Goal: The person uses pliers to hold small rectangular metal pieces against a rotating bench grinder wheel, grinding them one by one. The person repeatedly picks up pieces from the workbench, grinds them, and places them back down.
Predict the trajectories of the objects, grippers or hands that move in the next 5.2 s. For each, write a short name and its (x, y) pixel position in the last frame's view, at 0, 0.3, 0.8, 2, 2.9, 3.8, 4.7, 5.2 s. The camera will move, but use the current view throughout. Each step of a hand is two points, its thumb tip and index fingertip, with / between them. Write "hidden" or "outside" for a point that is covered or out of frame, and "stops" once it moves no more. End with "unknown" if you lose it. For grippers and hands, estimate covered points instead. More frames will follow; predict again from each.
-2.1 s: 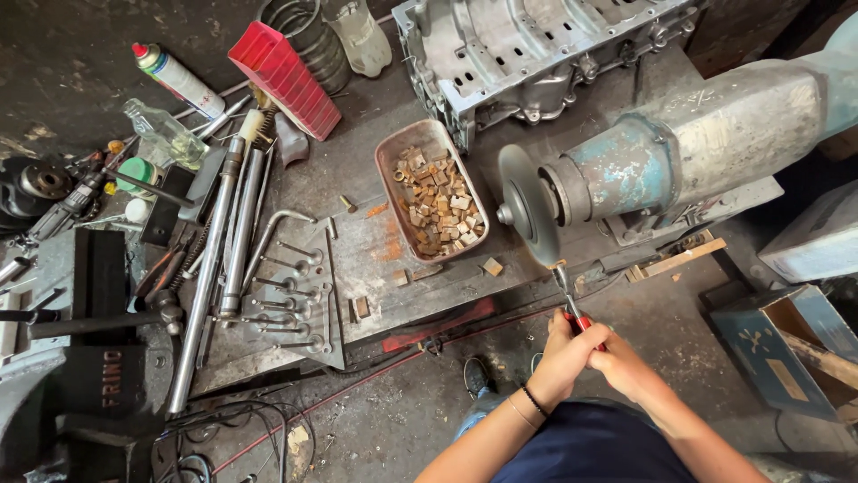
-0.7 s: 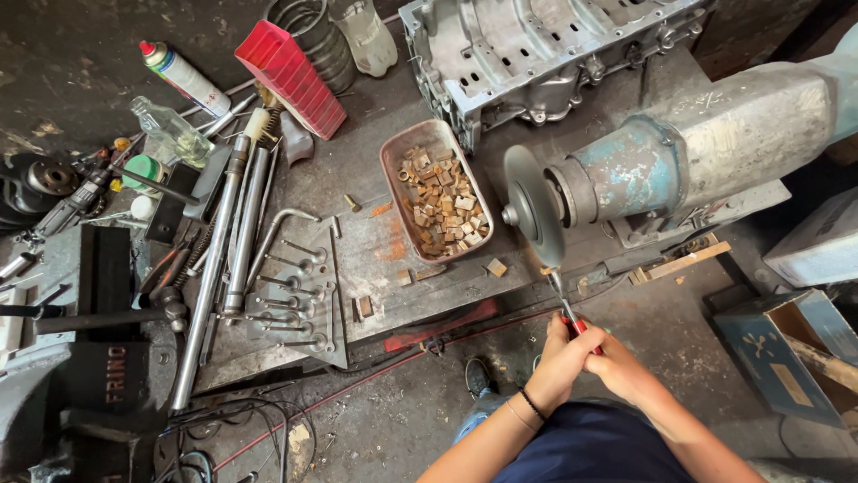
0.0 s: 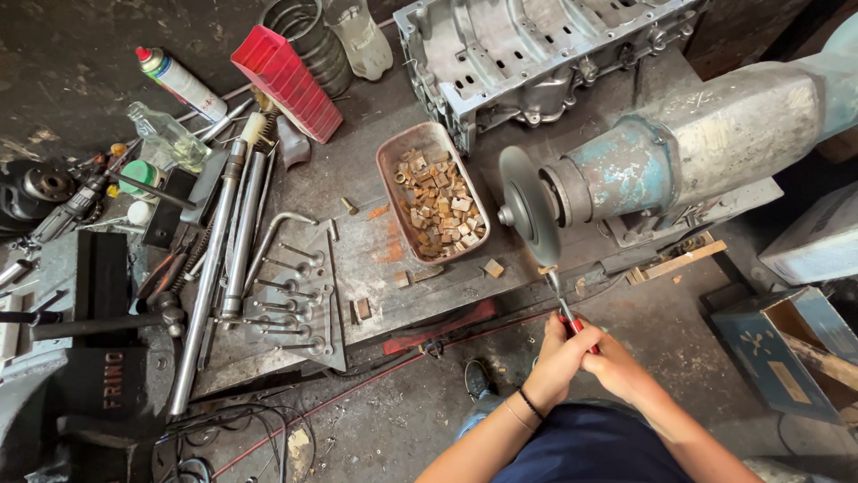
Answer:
red-handled pliers: (567, 310) (579, 354) (563, 335) (609, 277) (595, 291) (575, 299) (560, 303) (556, 304)
small rectangular metal piece: (547, 270) (567, 325) (541, 307) (559, 281) (560, 268) (554, 267) stops
left hand: (595, 334)/(583, 330) (609, 365)/(578, 344) (592, 356)/(580, 321) (645, 253)/(639, 254) (641, 305)/(616, 287) (611, 326)/(599, 317) (585, 332)/(562, 332) (578, 334)/(561, 330)
right hand: (576, 359)/(561, 346) (577, 379)/(565, 335) (575, 373)/(557, 318) (667, 291)/(637, 293) (634, 332)/(610, 321) (595, 349)/(575, 321) (557, 352)/(541, 335) (554, 355)/(540, 339)

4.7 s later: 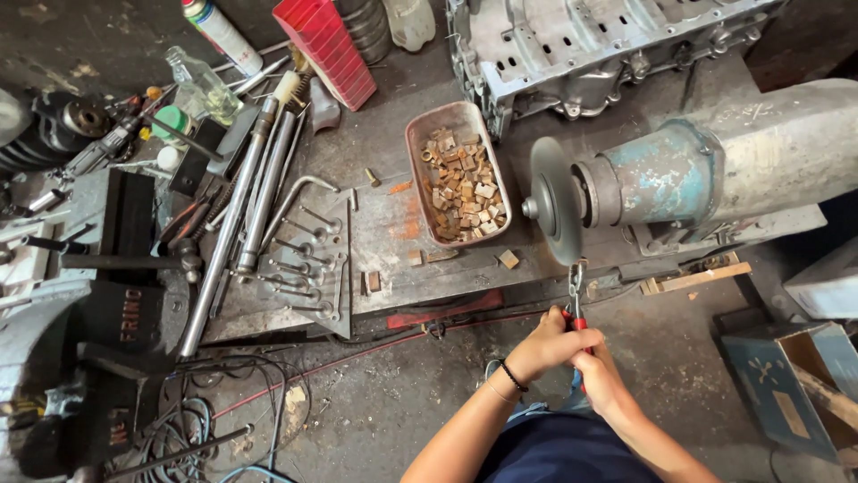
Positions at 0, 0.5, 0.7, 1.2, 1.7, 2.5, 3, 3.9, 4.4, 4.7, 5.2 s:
red-handled pliers: (576, 303) (572, 303) (576, 303) (592, 346) (585, 335) (572, 347) (514, 360) (508, 366) (493, 384) stops
small rectangular metal piece: (579, 262) (575, 263) (579, 262) (587, 319) (576, 307) (537, 362) (468, 377) (414, 357) (426, 350) (438, 353) (466, 347)
left hand: (599, 336)/(575, 332) (591, 337)/(573, 330) (595, 335)/(572, 327) (618, 364)/(603, 321) (615, 347)/(605, 321) (566, 413)/(530, 316) (469, 389)/(460, 371) (417, 371)/(409, 345) (424, 371)/(430, 338) (433, 369)/(443, 339) (450, 367)/(465, 340)
right hand: (565, 351)/(551, 332) (562, 353)/(549, 336) (565, 353)/(556, 341) (589, 374)/(577, 341) (580, 356)/(573, 310) (591, 351)/(598, 311) (542, 353)/(537, 318) (522, 405)/(495, 330) (516, 438)/(483, 368) (526, 443)/(483, 374) (527, 445)/(482, 375)

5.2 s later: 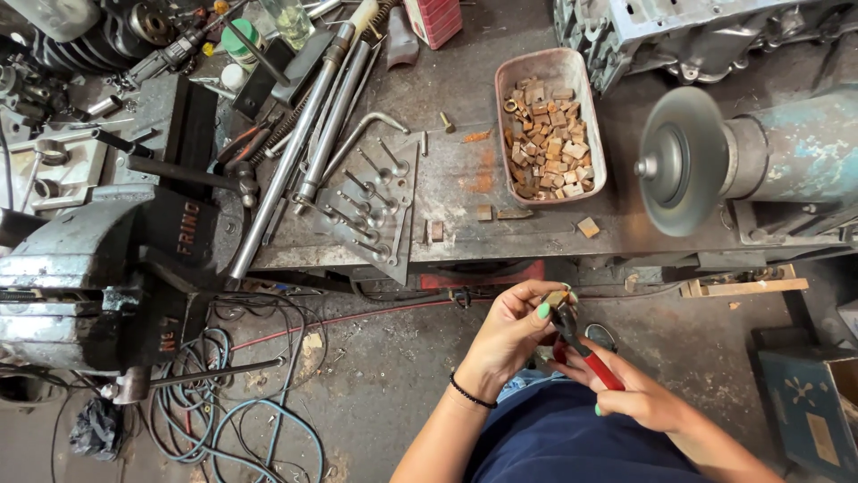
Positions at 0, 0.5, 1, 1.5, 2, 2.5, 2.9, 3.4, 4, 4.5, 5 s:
red-handled pliers: (574, 341) (576, 341) (631, 314) (656, 308) (655, 374) (642, 391) (647, 386) (643, 383) stops
small rectangular metal piece: (555, 299) (561, 299) (630, 279) (659, 270) (654, 329) (642, 347) (640, 345) (640, 340) (631, 337) (642, 335) (647, 330)
left hand: (549, 313)/(563, 290) (552, 313)/(567, 290) (608, 334)/(602, 282) (625, 311)/(613, 290) (654, 345)/(679, 317) (655, 356)/(671, 336) (649, 355)/(662, 332) (649, 355)/(662, 334) (635, 354)/(646, 330) (645, 354)/(671, 326) (655, 349)/(669, 323)
right hand: (603, 410)/(558, 333) (597, 409)/(553, 338) (620, 367)/(607, 324) (643, 365)/(623, 323) (654, 424)/(629, 371) (645, 431)/(628, 386) (641, 424)/(606, 354) (623, 409)/(610, 385) (619, 412)/(600, 411) (623, 398)/(604, 396) (623, 396)/(610, 398)

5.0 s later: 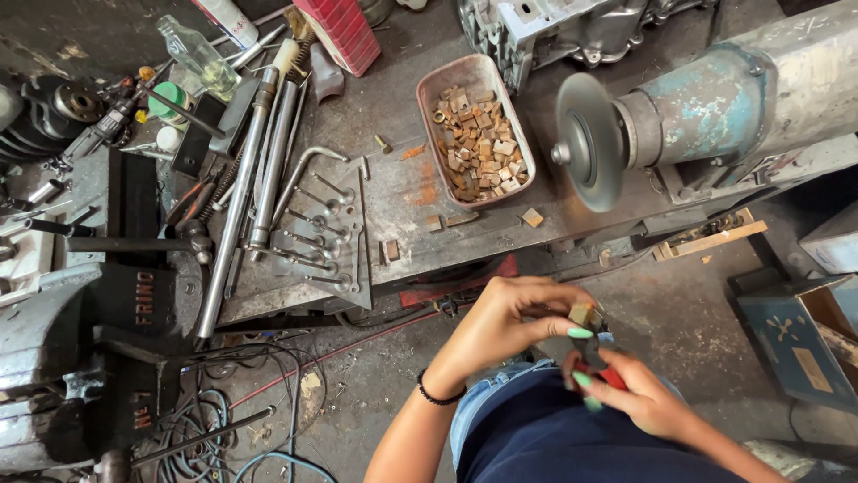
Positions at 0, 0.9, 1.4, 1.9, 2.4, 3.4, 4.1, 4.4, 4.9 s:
red-handled pliers: (591, 360) (598, 345) (599, 342) (597, 337) (598, 321) (667, 223) (665, 221) (660, 219) (659, 217)
small rectangular metal piece: (581, 313) (568, 306) (560, 302) (555, 299) (560, 290) (597, 223) stops
left hand: (579, 332)/(591, 303) (573, 312)/(590, 273) (567, 327)/(567, 298) (566, 324)/(560, 295) (577, 323)/(570, 248) (696, 198)/(703, 215) (708, 190)/(712, 212) stops
right hand: (578, 379)/(569, 383) (587, 366)/(567, 330) (595, 364)/(571, 345) (597, 356)/(587, 369) (600, 338)/(596, 344) (695, 240)/(677, 247) (697, 238)/(681, 244) (686, 236)/(673, 241) (690, 238)/(668, 244)

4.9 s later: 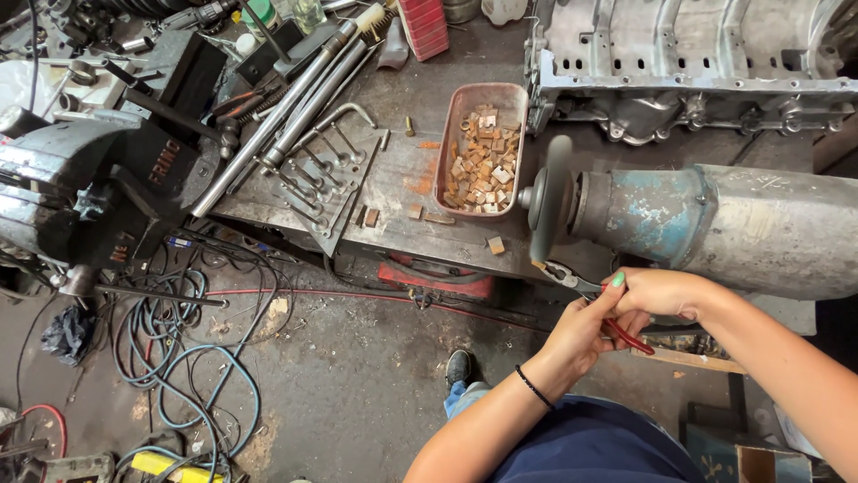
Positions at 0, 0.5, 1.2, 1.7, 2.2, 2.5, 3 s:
red-handled pliers: (587, 288) (588, 319) (539, 312) (539, 298) (538, 298) (530, 296) (577, 293)
small rectangular metal piece: (539, 264) (582, 275) (545, 275) (541, 267) (541, 267) (516, 259) (535, 267)
left hand: (624, 276)/(626, 302) (605, 336)/(586, 320) (546, 329)/(544, 348) (543, 309)/(569, 346) (539, 308)/(570, 345) (541, 314)/(564, 334) (507, 354)/(498, 364)
right hand: (607, 319)/(589, 317) (594, 356)/(577, 337) (509, 342)/(518, 345) (508, 321)/(519, 323) (510, 328)/(521, 326) (527, 335)/(536, 331) (607, 323)/(606, 314)

